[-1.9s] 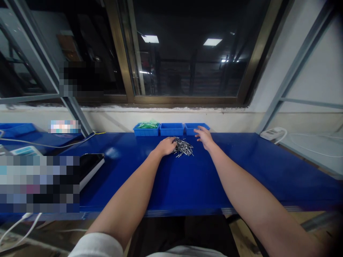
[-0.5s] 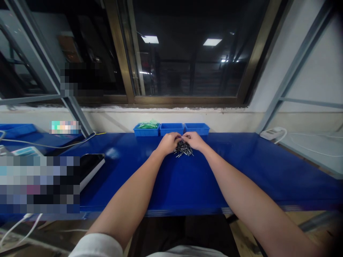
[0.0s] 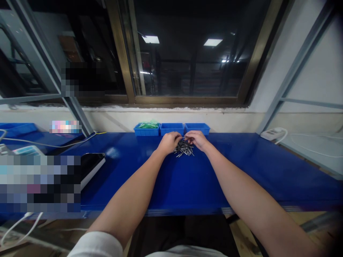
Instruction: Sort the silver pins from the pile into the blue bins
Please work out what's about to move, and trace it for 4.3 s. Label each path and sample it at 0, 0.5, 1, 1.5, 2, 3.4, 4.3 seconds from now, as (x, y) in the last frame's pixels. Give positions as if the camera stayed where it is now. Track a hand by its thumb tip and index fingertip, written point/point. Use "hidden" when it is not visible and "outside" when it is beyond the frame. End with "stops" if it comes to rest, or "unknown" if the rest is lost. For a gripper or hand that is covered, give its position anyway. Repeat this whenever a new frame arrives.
left hand: (182, 137)/(182, 137) (176, 136)/(177, 135) (182, 142)/(177, 137) (182, 143)/(179, 139) (181, 139)/(179, 134) (180, 136)/(181, 132) (178, 140)/(176, 135)

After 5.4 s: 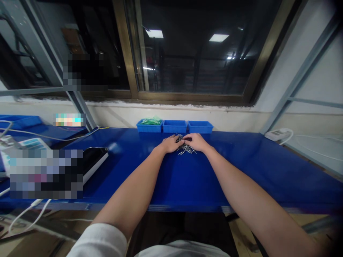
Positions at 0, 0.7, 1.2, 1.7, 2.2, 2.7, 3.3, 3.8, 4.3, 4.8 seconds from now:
right hand: (185, 142)/(181, 141) (187, 132)/(185, 133) (188, 132)/(186, 131) (198, 130)/(200, 125) (190, 138)/(191, 132) (185, 142)/(184, 138) (184, 143)/(182, 143) (184, 139)/(183, 139) (185, 132)/(186, 132) (190, 130)/(188, 131)

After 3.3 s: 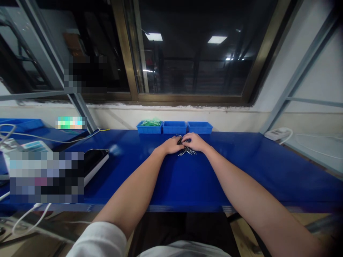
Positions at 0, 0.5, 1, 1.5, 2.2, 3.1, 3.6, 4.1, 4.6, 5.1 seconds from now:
left hand: (184, 146)/(185, 140) (185, 147)/(184, 140) (185, 138)/(184, 140) (183, 136)/(182, 134) (183, 139)/(178, 136) (176, 141)/(177, 142) (178, 140)/(179, 137) (183, 137)/(182, 140) (181, 136)/(181, 138) (178, 137)/(180, 134)
right hand: (184, 144)/(182, 144) (184, 140)/(183, 140) (185, 133)/(186, 133) (189, 131)/(188, 132) (201, 131)/(203, 123) (187, 139)/(186, 141) (186, 137)/(185, 140) (183, 133)/(186, 141) (187, 132)/(187, 134) (198, 136)/(197, 125)

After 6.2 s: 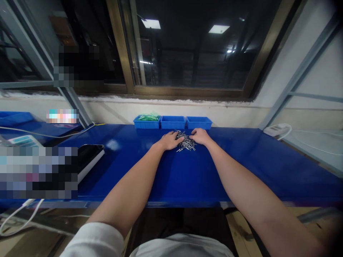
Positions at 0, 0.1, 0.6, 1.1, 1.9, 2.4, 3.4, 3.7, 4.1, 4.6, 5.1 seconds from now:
silver pin: hidden hidden hidden hidden hidden hidden (189, 136) (189, 131) (182, 132) (186, 128) hidden
left hand: (184, 138)/(178, 132) (184, 138)/(178, 132) (181, 135)/(182, 131) (179, 132)/(181, 134) (177, 132)/(179, 133) (177, 130)/(179, 128) (184, 138)/(179, 133) (183, 138)/(179, 132) (181, 132)/(180, 135) (182, 132)/(180, 129) (182, 135)/(176, 133)
right hand: (190, 137)/(191, 135) (190, 138)/(192, 137) (184, 133)/(184, 133) (183, 133)/(183, 133) (185, 131)/(185, 132) (198, 128)/(198, 123) (190, 137)/(190, 137) (192, 132)/(190, 133) (184, 132)/(183, 133) (188, 129)/(187, 128) (196, 129)/(198, 121)

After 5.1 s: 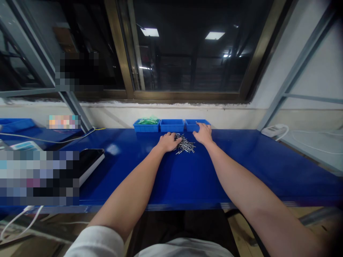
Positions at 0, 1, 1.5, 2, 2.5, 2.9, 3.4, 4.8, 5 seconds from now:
left hand: (182, 138)/(176, 135) (184, 140)/(178, 137) (184, 140)/(178, 137) (184, 140)/(178, 137) (181, 135)/(182, 134) (181, 140)/(180, 142) (172, 125)/(169, 120) (180, 137)/(181, 137) (181, 137)/(181, 139)
right hand: (195, 131)/(197, 123) (185, 137)/(183, 126) (187, 136)/(182, 134) (189, 137)/(190, 137) (182, 136)/(182, 136) (184, 132)/(185, 133) (185, 133)/(185, 135) (181, 135)/(182, 135) (183, 133)/(184, 132)

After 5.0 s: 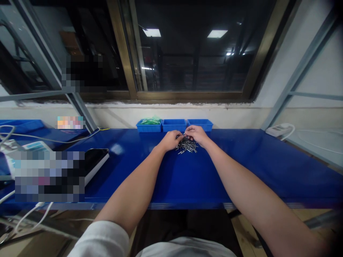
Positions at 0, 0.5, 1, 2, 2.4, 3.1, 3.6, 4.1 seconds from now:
left hand: (184, 137)/(184, 139) (184, 136)/(181, 130) (181, 135)/(176, 130) (183, 140)/(179, 136) (183, 140)/(178, 136) (183, 136)/(183, 138) (182, 136)/(178, 132) (184, 139)/(180, 134)
right hand: (185, 133)/(186, 132) (191, 129)/(189, 129) (198, 132)/(203, 121) (189, 137)/(190, 139) (187, 138)/(188, 138) (187, 133)/(185, 133) (198, 129)/(199, 122) (197, 132)/(198, 126)

